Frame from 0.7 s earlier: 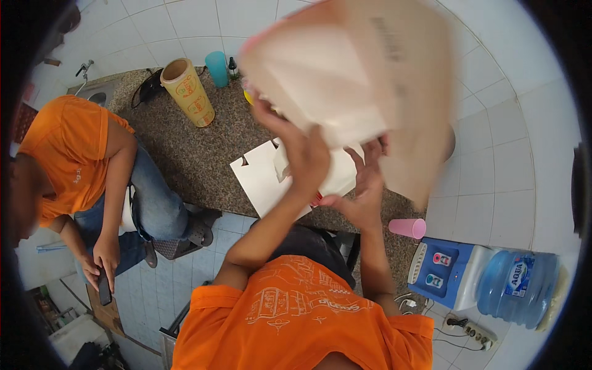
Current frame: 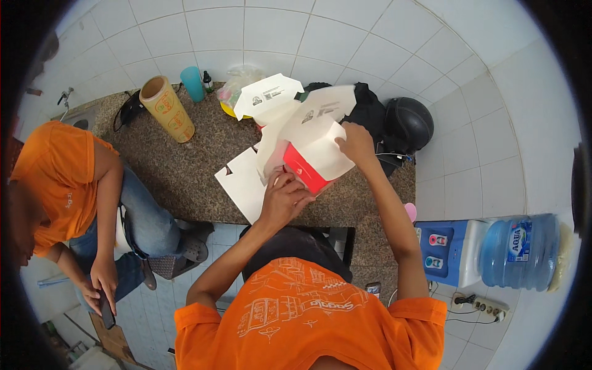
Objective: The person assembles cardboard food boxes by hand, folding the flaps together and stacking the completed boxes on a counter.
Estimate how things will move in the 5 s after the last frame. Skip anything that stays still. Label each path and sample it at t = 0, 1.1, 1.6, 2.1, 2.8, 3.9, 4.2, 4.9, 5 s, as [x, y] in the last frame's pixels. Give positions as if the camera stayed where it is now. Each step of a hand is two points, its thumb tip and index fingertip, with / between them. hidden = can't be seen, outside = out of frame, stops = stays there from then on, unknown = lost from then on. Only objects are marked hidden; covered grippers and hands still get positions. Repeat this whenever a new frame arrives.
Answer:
stack of red and white food boxes: [281, 166] [291, 168] [292, 171] [296, 174] [264, 187] [263, 156] [264, 158] [278, 161] [275, 163]
red and white cardboard food box: [316, 148] [324, 156] [321, 157] [319, 167] [285, 179] hidden hidden hidden hidden
red and white cardboard food box: [271, 105] [271, 105] [271, 105] [271, 105] [277, 111] [300, 132] [299, 141] [303, 134] [303, 132]
left hand: [311, 201]/[309, 194] [305, 200]/[289, 171] [311, 203]/[296, 176] [320, 207]/[323, 200] [299, 230]/[306, 222] [299, 185]/[292, 182] [298, 182]/[291, 182] [294, 180]/[278, 160] [293, 182]/[277, 157]
right hand: [337, 142]/[343, 133] [298, 180]/[306, 173] [303, 166]/[309, 166] [337, 130]/[337, 135] [297, 113]/[300, 115] [324, 124]/[331, 118] [326, 119]/[333, 113] [285, 158]/[296, 155] [280, 154]/[290, 150]

